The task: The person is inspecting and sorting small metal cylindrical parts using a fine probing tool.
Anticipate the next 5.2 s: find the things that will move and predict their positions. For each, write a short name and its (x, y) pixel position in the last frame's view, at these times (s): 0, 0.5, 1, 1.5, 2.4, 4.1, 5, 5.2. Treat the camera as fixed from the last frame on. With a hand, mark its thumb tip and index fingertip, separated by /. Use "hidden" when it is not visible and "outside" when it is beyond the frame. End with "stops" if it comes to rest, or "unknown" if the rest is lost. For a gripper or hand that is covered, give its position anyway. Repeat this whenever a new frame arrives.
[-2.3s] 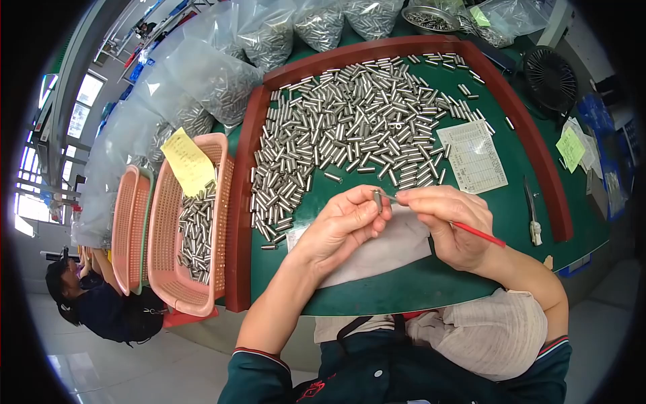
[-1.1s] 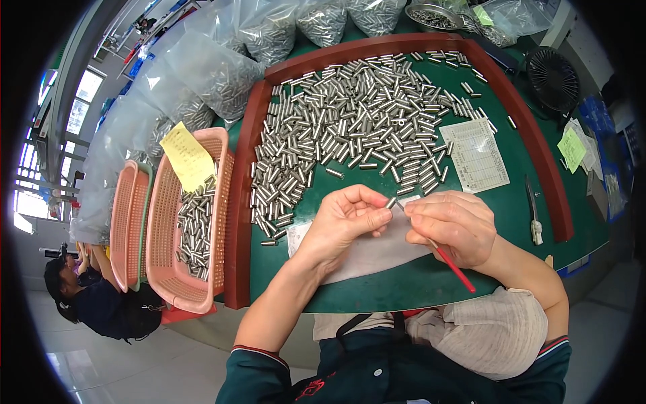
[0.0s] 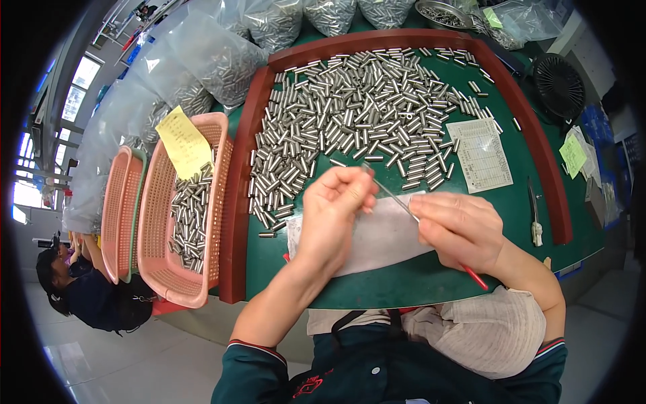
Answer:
red-handled needle file: (426, 228) (459, 220) (452, 215) (456, 187) (461, 173) (456, 173) (460, 185) (459, 189)
small steel cylinder: (367, 172) (377, 181) (380, 184) (385, 190) (381, 187) (384, 192) (380, 193) (378, 194)
left hand: (359, 176)/(362, 176) (372, 190)/(376, 179) (375, 189)/(384, 188) (377, 194)/(386, 193) (376, 191)/(384, 193) (378, 194)/(387, 199) (382, 199)/(380, 188) (381, 201)/(376, 190)
right hand: (419, 229)/(421, 224) (434, 213)/(444, 207) (421, 208)/(435, 206) (437, 184)/(436, 184) (449, 170)/(443, 172) (446, 169)/(441, 173) (444, 181)/(442, 184) (440, 187)/(439, 187)

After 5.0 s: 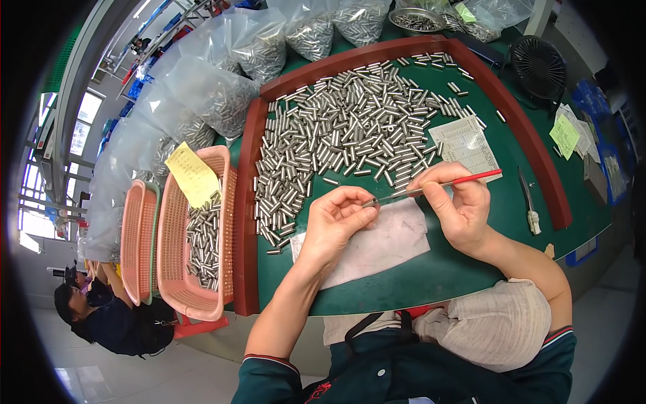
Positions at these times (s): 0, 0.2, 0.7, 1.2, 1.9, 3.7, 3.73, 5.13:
red-handled needle file: (438, 186) (437, 189) (431, 203) (433, 192) (442, 201) (428, 215) (428, 213) (427, 197)
small steel cylinder: (369, 203) (368, 205) (370, 202) (368, 203) hidden (344, 267) (338, 291) (345, 321)
right hand: (423, 185)/(421, 187) (419, 190)/(418, 191) (413, 196)/(414, 195) (415, 195)/(414, 193) (417, 197)/(420, 197) (413, 220)/(416, 223) (412, 217)/(414, 220) (416, 199)/(413, 200)

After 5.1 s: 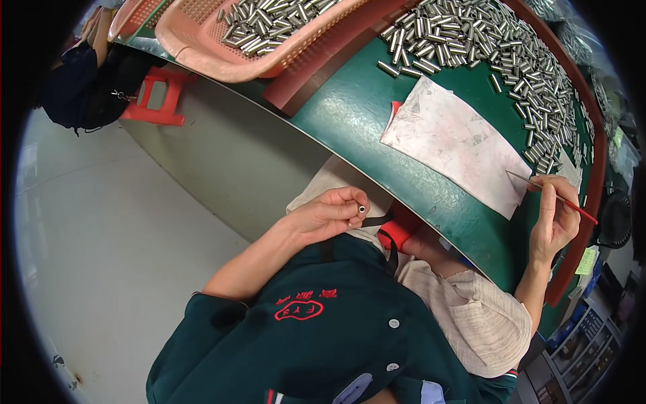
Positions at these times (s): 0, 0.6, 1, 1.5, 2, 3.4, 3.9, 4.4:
small steel cylinder: (361, 209) (411, 212) (512, 164) (528, 130) (509, 86) hidden hidden hidden
small steel cylinder: (496, 83) (496, 83) (496, 83) (496, 83) hidden (498, 90) (521, 135) (521, 143)
left hand: (353, 207)/(359, 204) (414, 215)/(423, 209) (499, 164)/(516, 160) (529, 129)/(529, 119) (513, 81)/(517, 78) (490, 83)/(497, 82) (517, 131)/(514, 129) (515, 142)/(513, 137)
right hand: (545, 185)/(543, 182) (538, 183)/(538, 185) (536, 184)/(536, 187) (537, 183)/(537, 188) (535, 185)/(537, 190) (537, 184)/(538, 188) (549, 186)/(562, 189) (536, 182)/(549, 184)

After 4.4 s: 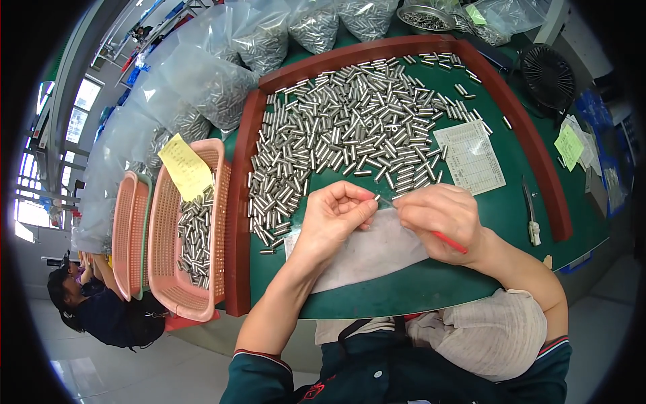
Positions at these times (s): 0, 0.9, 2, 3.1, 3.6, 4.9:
red-handled needle file: (424, 224) (389, 215) (424, 194) (387, 206) (387, 202) (403, 216)
small steel cylinder: (376, 198) (377, 194) (356, 184) (342, 177) (340, 174) (351, 183)
left hand: (371, 204)/(369, 200) (369, 195)/(369, 191) (345, 184)/(352, 184) (336, 182)/(341, 178) (334, 182)/(339, 176) (355, 192)/(350, 179)
right hand: (403, 220)/(405, 215) (394, 206)/(398, 190) (415, 195)/(430, 192) (385, 217)/(380, 206) (378, 227)/(382, 203) (394, 248)/(404, 216)

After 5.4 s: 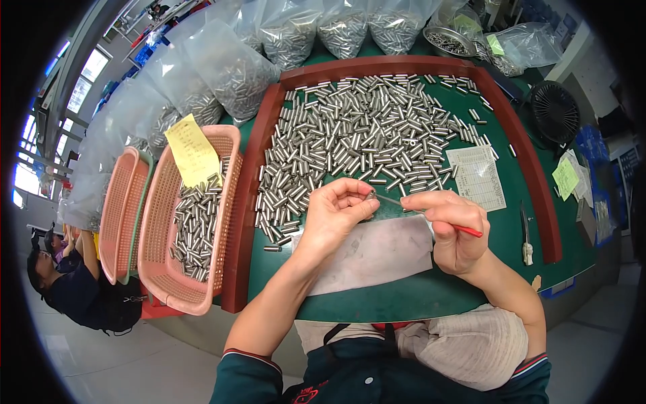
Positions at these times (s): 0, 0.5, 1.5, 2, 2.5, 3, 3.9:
red-handled needle file: (428, 214) (441, 212) (444, 191) (457, 178) (453, 182) (463, 168) (365, 278)
small steel cylinder: (370, 195) (375, 197) (380, 195) (378, 197) (380, 199) (355, 264) (341, 309)
left hand: (374, 203)/(369, 191) (374, 204)/(373, 194) (374, 200)/(383, 196) (374, 201)/(383, 200) (375, 203)/(384, 202) (350, 272)/(362, 259) (335, 316)/(346, 308)
right hand: (428, 226)/(430, 211) (442, 222)/(447, 207) (453, 187)/(445, 184) (476, 170)/(461, 171) (470, 173)/(455, 172) (482, 158)/(466, 158) (375, 263)/(370, 265)

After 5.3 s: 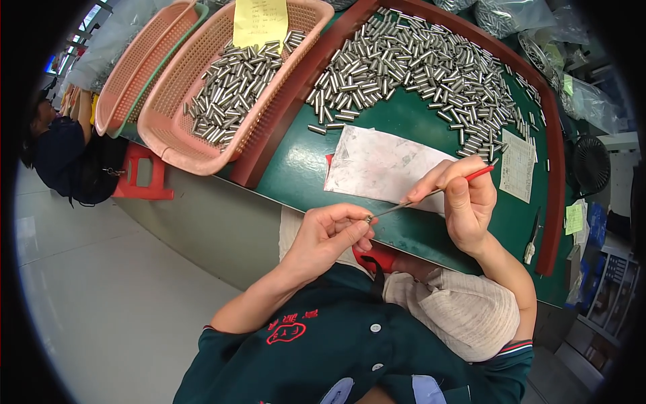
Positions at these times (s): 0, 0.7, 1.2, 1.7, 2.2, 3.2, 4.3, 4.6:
red-handled needle file: (434, 193) (447, 184) (449, 175) (449, 174) (458, 169) (518, 152) (509, 152) (509, 148)
small steel cylinder: (368, 219) (368, 222) (367, 233) (368, 233) (366, 229) (430, 165) (433, 95) (421, 109)
left hand: (362, 226)/(371, 221) (361, 228)/(371, 220) (359, 236)/(370, 230) (359, 236)/(371, 228) (358, 233)/(371, 224) (431, 171)/(430, 167) (432, 79)/(432, 86) (423, 94)/(429, 92)
right hand: (454, 182)/(440, 184) (477, 176)/(460, 173) (483, 164)/(465, 162) (485, 161)/(466, 162) (496, 158)/(478, 156) (528, 144)/(517, 142) stops

